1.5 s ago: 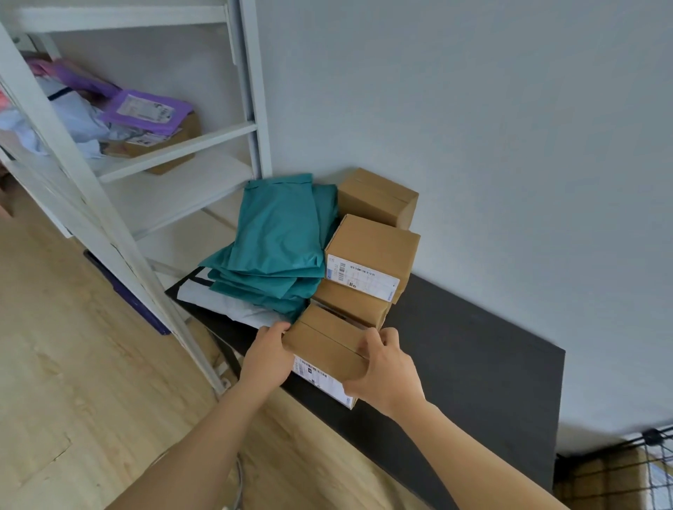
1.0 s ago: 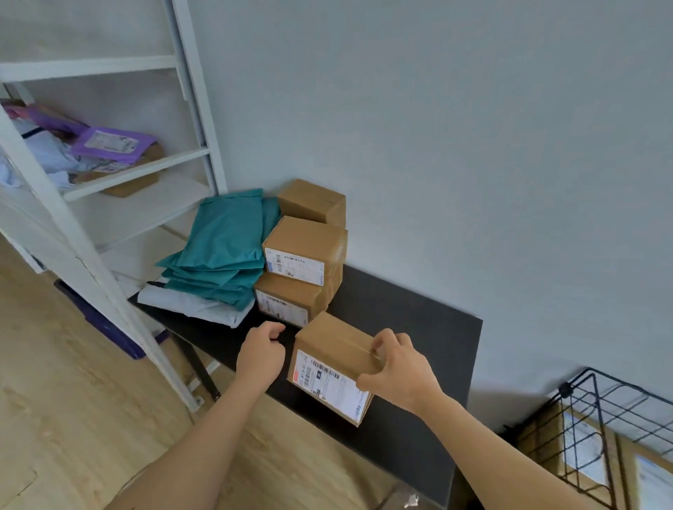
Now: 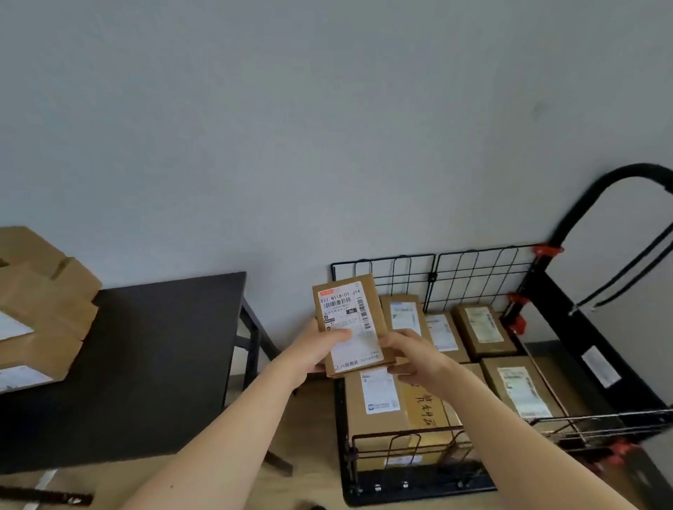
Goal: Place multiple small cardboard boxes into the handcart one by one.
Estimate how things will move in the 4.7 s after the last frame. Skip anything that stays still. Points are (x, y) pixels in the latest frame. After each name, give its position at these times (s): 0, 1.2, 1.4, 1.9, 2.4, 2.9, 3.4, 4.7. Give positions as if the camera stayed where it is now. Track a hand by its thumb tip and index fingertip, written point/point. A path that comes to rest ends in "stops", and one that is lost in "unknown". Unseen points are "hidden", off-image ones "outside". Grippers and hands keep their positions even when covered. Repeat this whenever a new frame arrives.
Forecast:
small cardboard box with red-marked label: (352, 326) (431, 387) (429, 389) (423, 385) stops
small cardboard box with blue-marked label: (26, 302) (26, 302) (26, 302) (26, 302) (26, 302) (26, 302) (26, 302) (3, 305)
left hand: (351, 332)/(347, 321) (423, 368)/(416, 376) (416, 367)/(414, 372) (410, 363)/(405, 371) (384, 339)/(382, 345) (302, 319)/(301, 308) (92, 370)/(92, 329) outside
right hand: (375, 342)/(381, 338) (443, 388)/(448, 395) (440, 390)/(443, 395) (441, 379)/(443, 384) (437, 354)/(435, 359) (354, 315)/(343, 310) (150, 353)/(140, 339) outside

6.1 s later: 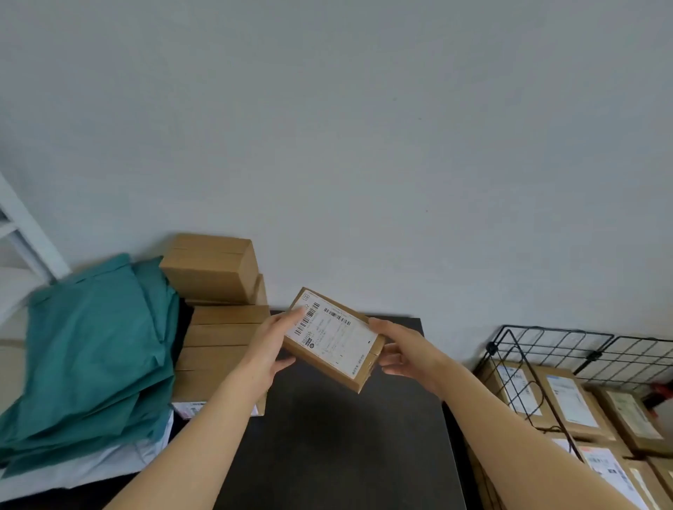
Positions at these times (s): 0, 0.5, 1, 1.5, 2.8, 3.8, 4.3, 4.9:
small cardboard box with blue-marked label: (333, 339) (361, 390) (462, 394) outside outside outside outside outside
left hand: (304, 312)/(303, 317) (338, 358)/(328, 360) (437, 366)/(423, 368) (672, 405)/(645, 413) outside/(666, 423) (634, 505)/(630, 451) stops
right hand: (367, 323)/(363, 340) (395, 376)/(392, 392) (500, 385)/(492, 381) outside outside outside outside outside

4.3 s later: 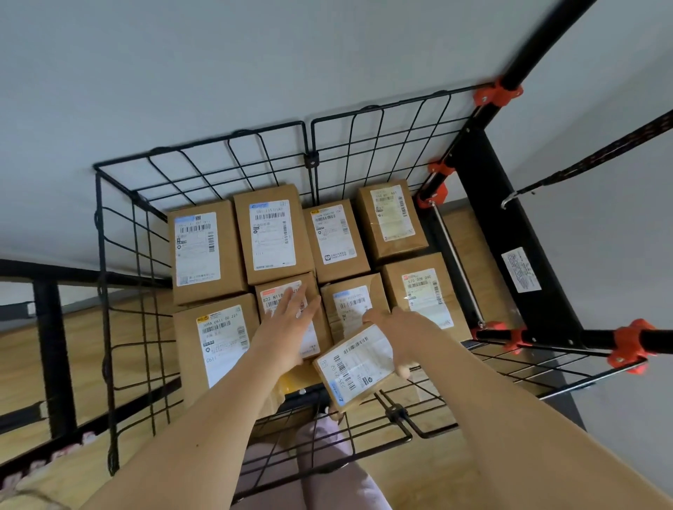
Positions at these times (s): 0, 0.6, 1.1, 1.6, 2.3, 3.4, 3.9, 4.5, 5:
small cardboard box with blue-marked label: (357, 365) (363, 367) (320, 391) stops
left hand: (298, 354)/(317, 290) (302, 350)/(309, 292) (295, 349)/(304, 295) (280, 339)/(296, 305) (162, 353)/(176, 305) unknown
right hand: (407, 371)/(364, 317) (408, 383)/(371, 316) (355, 410)/(341, 345) (333, 379)/(346, 339) (239, 335)/(248, 311) unknown

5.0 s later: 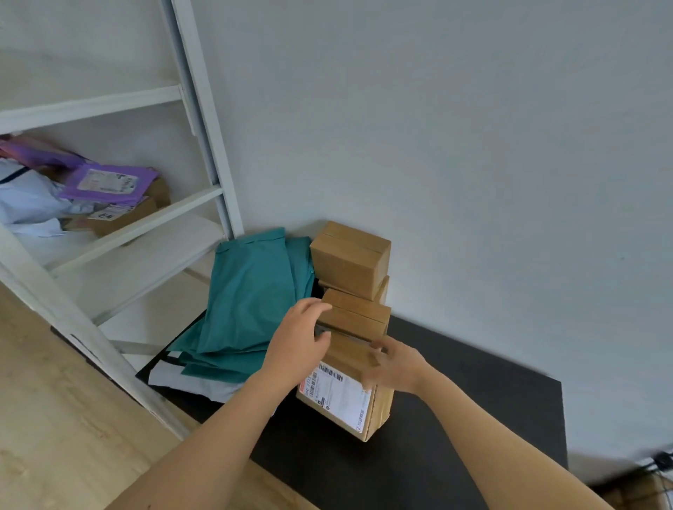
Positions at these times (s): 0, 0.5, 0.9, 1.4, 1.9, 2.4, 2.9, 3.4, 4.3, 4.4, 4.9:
taped cardboard box with red-marked label: (347, 387) (384, 335) (342, 310) (313, 291) (314, 286) (350, 289) (443, 370) outside outside outside outside
small cardboard box with white label: (355, 314) (355, 314) (355, 314) (356, 336) (355, 341) (384, 376) (503, 447) outside outside outside outside
left hand: (328, 325)/(331, 298) (360, 310)/(335, 307) (330, 299)/(320, 298) (299, 278)/(278, 277) (299, 271)/(282, 273) (333, 274)/(319, 268) (436, 347)/(420, 339) outside outside outside outside
right hand: (360, 382)/(366, 342) (419, 345)/(411, 335) (385, 312)/(376, 317) (373, 345)/(372, 304) (367, 356)/(372, 316) (408, 382)/(415, 350) (525, 478)/(548, 453) outside outside outside outside

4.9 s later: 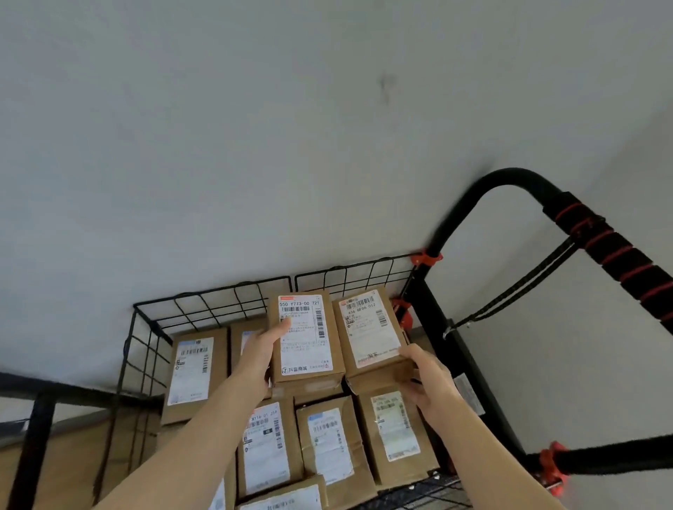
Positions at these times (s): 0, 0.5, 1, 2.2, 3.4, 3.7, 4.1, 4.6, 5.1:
taped cardboard box with red-marked label: (305, 342) (319, 349) (313, 347) stops
small cardboard box with white label: (372, 336) (369, 339) (360, 338) stops
left hand: (291, 320)/(295, 326) (311, 334)/(307, 337) (335, 355)/(313, 327) (299, 368)/(295, 337) unknown
right hand: (394, 353)/(396, 350) (387, 354)/(383, 355) (375, 356)/(373, 345) (373, 354)/(373, 347) outside outside outside outside outside

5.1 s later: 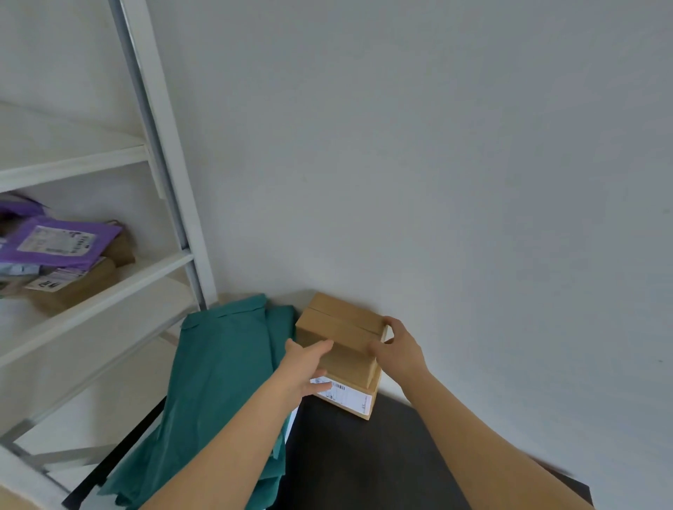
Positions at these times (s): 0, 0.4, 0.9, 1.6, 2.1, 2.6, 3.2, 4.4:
deep cardboard box with blue-marked label: (340, 336) (340, 338) (333, 362) (333, 391) (387, 364) (553, 468) outside outside
left hand: (332, 342)/(291, 335) (333, 348)/(295, 341) (336, 342)/(300, 353) (363, 390)/(286, 355) (401, 377)/(365, 329) (547, 483)/(521, 416) outside outside
right hand: (374, 340)/(382, 315) (377, 348)/(391, 324) (372, 365)/(365, 368) (382, 384)/(367, 374) (421, 385)/(421, 380) (587, 490)/(572, 479) outside outside

